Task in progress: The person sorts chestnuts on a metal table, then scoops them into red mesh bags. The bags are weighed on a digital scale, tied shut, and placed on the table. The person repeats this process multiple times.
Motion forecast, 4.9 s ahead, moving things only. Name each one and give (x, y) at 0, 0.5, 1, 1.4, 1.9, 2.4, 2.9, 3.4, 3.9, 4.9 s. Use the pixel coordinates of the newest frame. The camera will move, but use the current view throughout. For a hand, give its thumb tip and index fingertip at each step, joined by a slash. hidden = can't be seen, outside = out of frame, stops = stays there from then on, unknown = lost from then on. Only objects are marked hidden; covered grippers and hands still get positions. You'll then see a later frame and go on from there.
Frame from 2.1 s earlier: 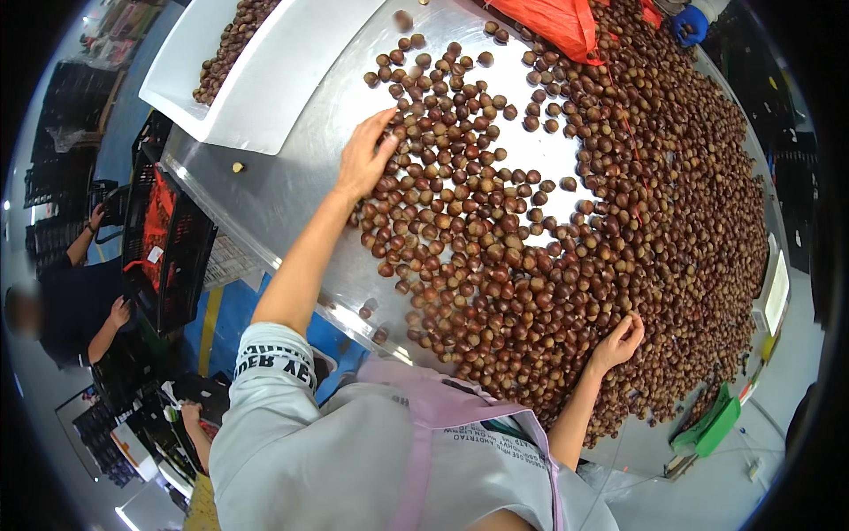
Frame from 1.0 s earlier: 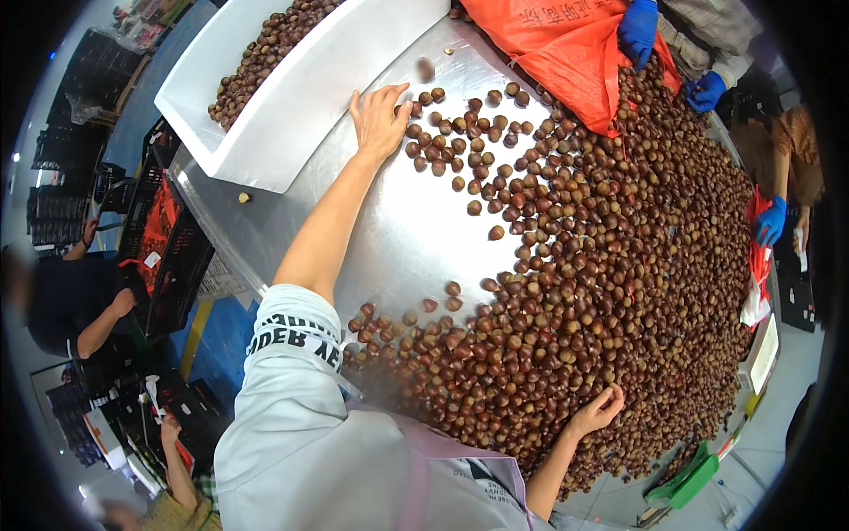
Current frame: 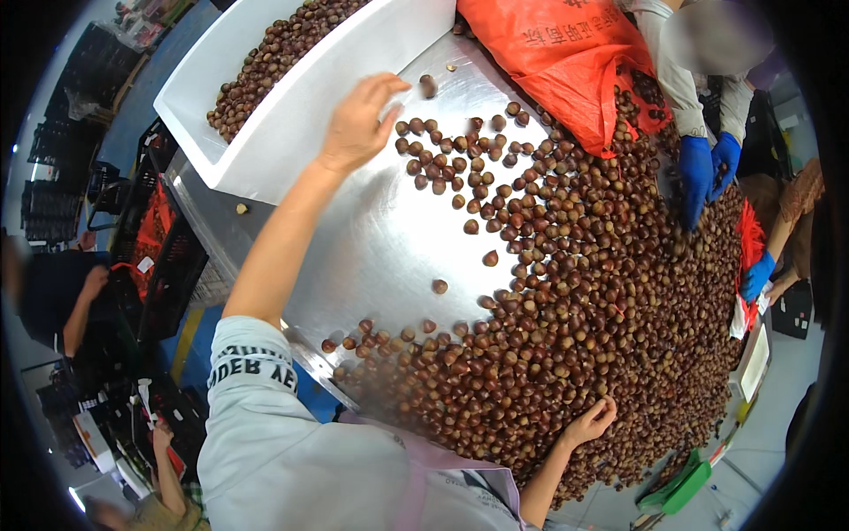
pile of chestnuts: (604, 305) (604, 305) (594, 307) (613, 338) (574, 308) (614, 312) (582, 329) (582, 329) (564, 340) (583, 371)
left hand: (395, 107)/(406, 87) (477, 93)/(470, 81) (581, 202)/(581, 193) (610, 309)/(622, 289) (438, 159)/(443, 139) (568, 290)/(573, 270) (418, 224)/(420, 209) (312, 213)/(300, 204) (484, 298)/(474, 259) (399, 325)/(366, 283)
right hand: (605, 402)/(606, 397) (600, 404)/(600, 402) (601, 403)/(601, 399) (610, 394)/(611, 390) (610, 383)/(613, 379) (618, 380)/(621, 376) (616, 378)/(618, 373) (616, 379)/(619, 374) (619, 373)/(626, 368) (571, 433)/(602, 419)

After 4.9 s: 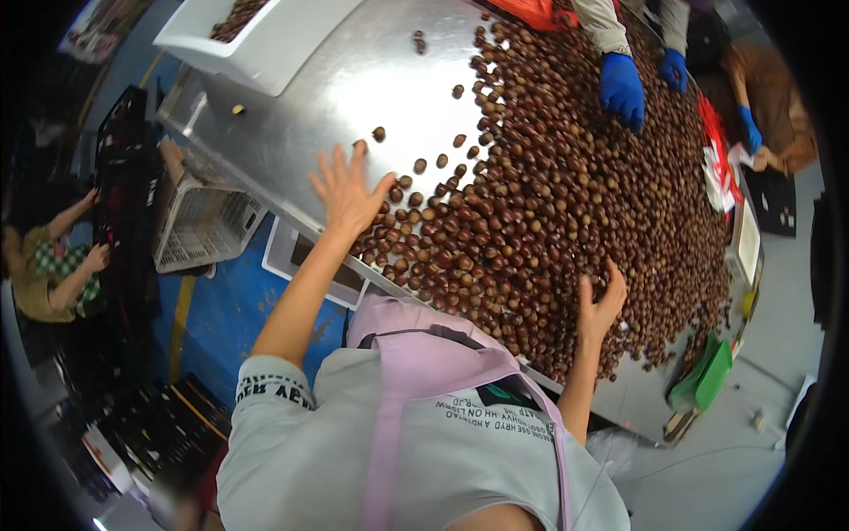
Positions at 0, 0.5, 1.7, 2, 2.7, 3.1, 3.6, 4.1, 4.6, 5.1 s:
pile of chestnuts: (577, 199) (590, 212) (589, 202) (589, 202) (589, 202) (589, 202) (586, 195) (586, 192) (570, 169) (570, 169)
handful of chestnuts: hidden hidden (530, 270) (501, 273) (499, 271) (499, 263) (448, 240) (433, 236) (451, 234) (476, 225)
left hand: (392, 179)/(357, 145) (519, 261)/(525, 197) (428, 201)/(431, 190) (510, 293)/(521, 264) (507, 287)/(511, 263) (504, 279)/(507, 261) (455, 227)/(455, 246) (437, 227)/(448, 222) (470, 231)/(473, 223) (491, 226)/(488, 221)
right hand: (585, 276)/(611, 262) (562, 293)/(591, 282) (519, 270)/(529, 260) (519, 260)/(509, 269) (521, 259)/(501, 273) (518, 253)/(502, 278) (539, 214)/(552, 194) (571, 184)/(584, 170) (523, 175)/(534, 165) (494, 234)/(503, 211)

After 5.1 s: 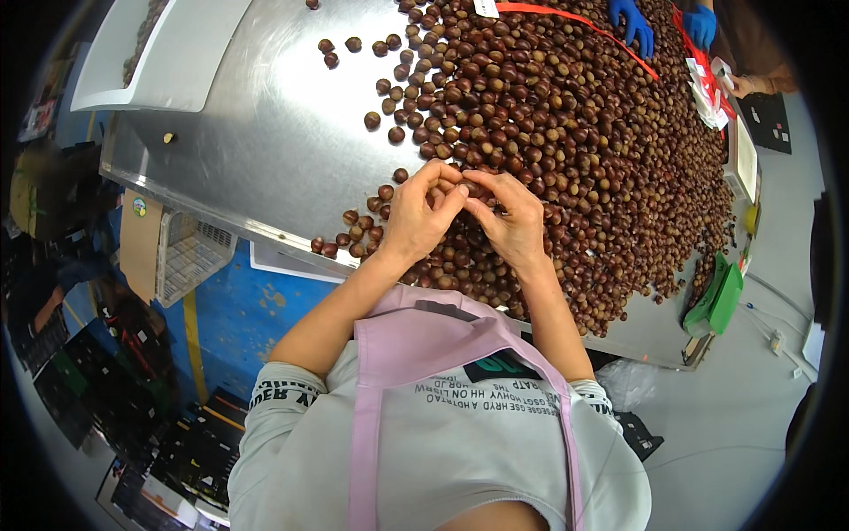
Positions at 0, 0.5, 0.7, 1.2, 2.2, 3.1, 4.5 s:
pile of chestnuts: (564, 146) (564, 146) (564, 146) (564, 146) (537, 179) (564, 174) (565, 120)
handful of chestnuts: (444, 194) (442, 194) (448, 184) (142, 44) hidden hidden hidden
left hand: (462, 191)/(458, 185) (461, 191)/(457, 186) (458, 182)/(445, 173) (152, 36)/(147, 14) (452, 175)/(448, 133) (446, 284)/(444, 217) (192, 129)/(189, 130)
right hand: (467, 199)/(471, 172) (460, 203)/(463, 173) (461, 205)/(473, 166) (482, 205)/(480, 189) (532, 250)/(578, 222) (481, 285)/(494, 245) (523, 219)/(529, 199)

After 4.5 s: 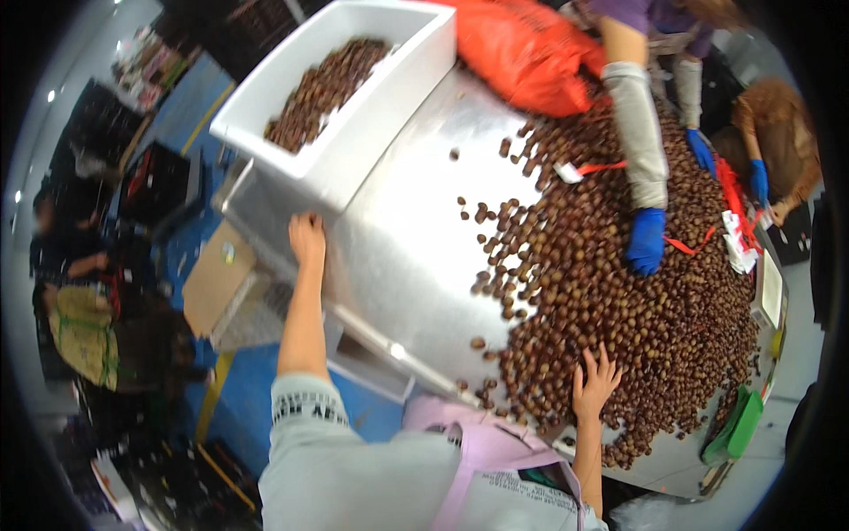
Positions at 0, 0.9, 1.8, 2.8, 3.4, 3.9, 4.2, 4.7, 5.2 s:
pile of chestnuts: (617, 285) (617, 285) (617, 285) (617, 285) (617, 285) (612, 271) (631, 289) (618, 295) (606, 305)
peeled yellow chestnut: (305, 218) outside hidden (354, 211) stops
left hand: (318, 219)/(314, 218) outside (466, 230)/(466, 217) (464, 88)/(449, 75) (472, 70)/(470, 62) (557, 174)/(556, 167) (607, 253)/(607, 237) (491, 197)/(490, 170) (546, 244)/(547, 227)
right hand: (580, 367)/(586, 351) (574, 363)/(582, 349) (578, 367)/(587, 352) (589, 389)/(587, 379) (591, 409)/(592, 396) (592, 377)/(596, 365) (590, 368)/(592, 356) stops

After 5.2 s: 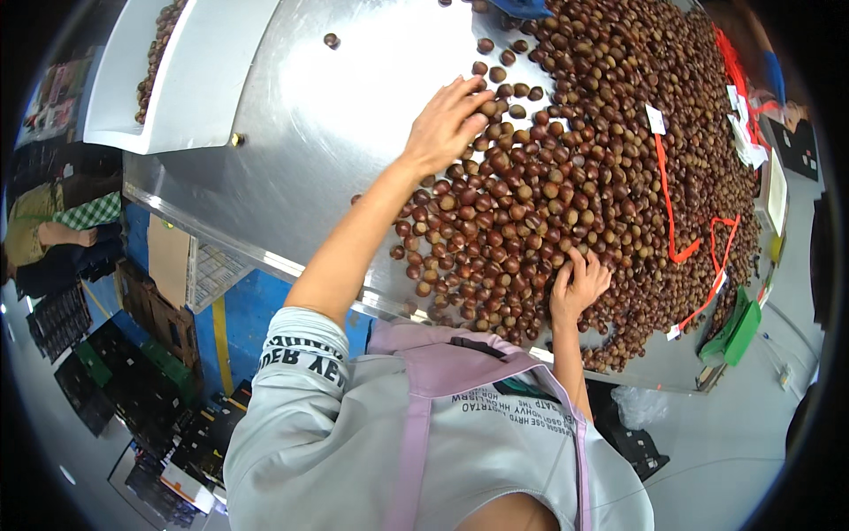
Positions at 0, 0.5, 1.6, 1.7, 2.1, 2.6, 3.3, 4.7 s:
pile of chestnuts: (584, 186) (600, 191) (590, 209) (594, 209) (610, 229) (611, 232) (640, 219) (640, 219)
red mesh bag with white label: (667, 206) (667, 206) (667, 206) (667, 206) (667, 206) (667, 206) (653, 215) (698, 169)
left hand: (486, 116)/(488, 90) (566, 211)/(562, 167) (501, 266)/(521, 207) (505, 262)/(520, 205) (413, 232)/(374, 194) (495, 262)/(461, 231) (516, 248)/(491, 222) (519, 252)/(486, 225)
right hand: (569, 263)/(569, 249) (570, 261)/(572, 247) (525, 235)/(537, 217) (538, 233)/(549, 220) (602, 291)/(626, 270) (589, 341)/(627, 326) (674, 229)/(675, 226) (655, 265)/(661, 252)

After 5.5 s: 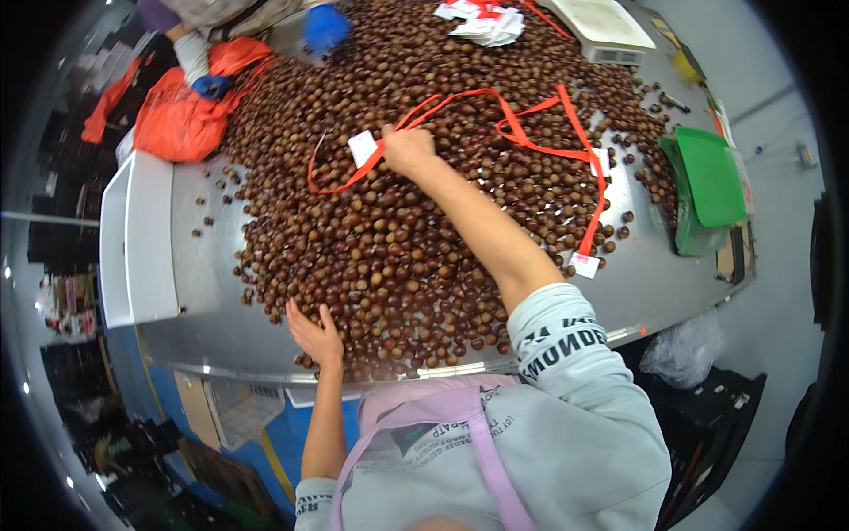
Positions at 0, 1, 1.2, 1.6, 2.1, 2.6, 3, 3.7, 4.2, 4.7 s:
pile of chestnuts: (405, 199) (405, 199) (405, 199) (405, 199) (405, 199) (405, 199) (398, 207) (389, 210) stops
red mesh bag with white label: (431, 113) (512, 132) (524, 111) (558, 114) stops
red mesh bag with white label: (597, 179) (597, 179) (597, 179) (597, 179) (597, 179) (597, 179) (579, 211) (551, 216) stops
red mesh bag with white label: (365, 170) (492, 154) (509, 155) (531, 158) stops
left hand: (323, 305)/(291, 299) (319, 306)/(288, 299) (319, 307)/(288, 300) (327, 302)/(297, 291) (419, 283)/(434, 273) (395, 332)/(392, 312) (409, 329)/(404, 310) (261, 334)/(268, 326) (114, 311)/(109, 305) (131, 278)/(134, 277)
right hand: (392, 155)/(396, 139) (539, 157)/(539, 147) (562, 139)/(568, 133) (605, 175)/(617, 169) (461, 283)/(459, 274) (598, 237)/(603, 229) (584, 215)/(591, 203) (575, 289)/(575, 283) (510, 334)/(507, 331) (450, 332)/(441, 330)

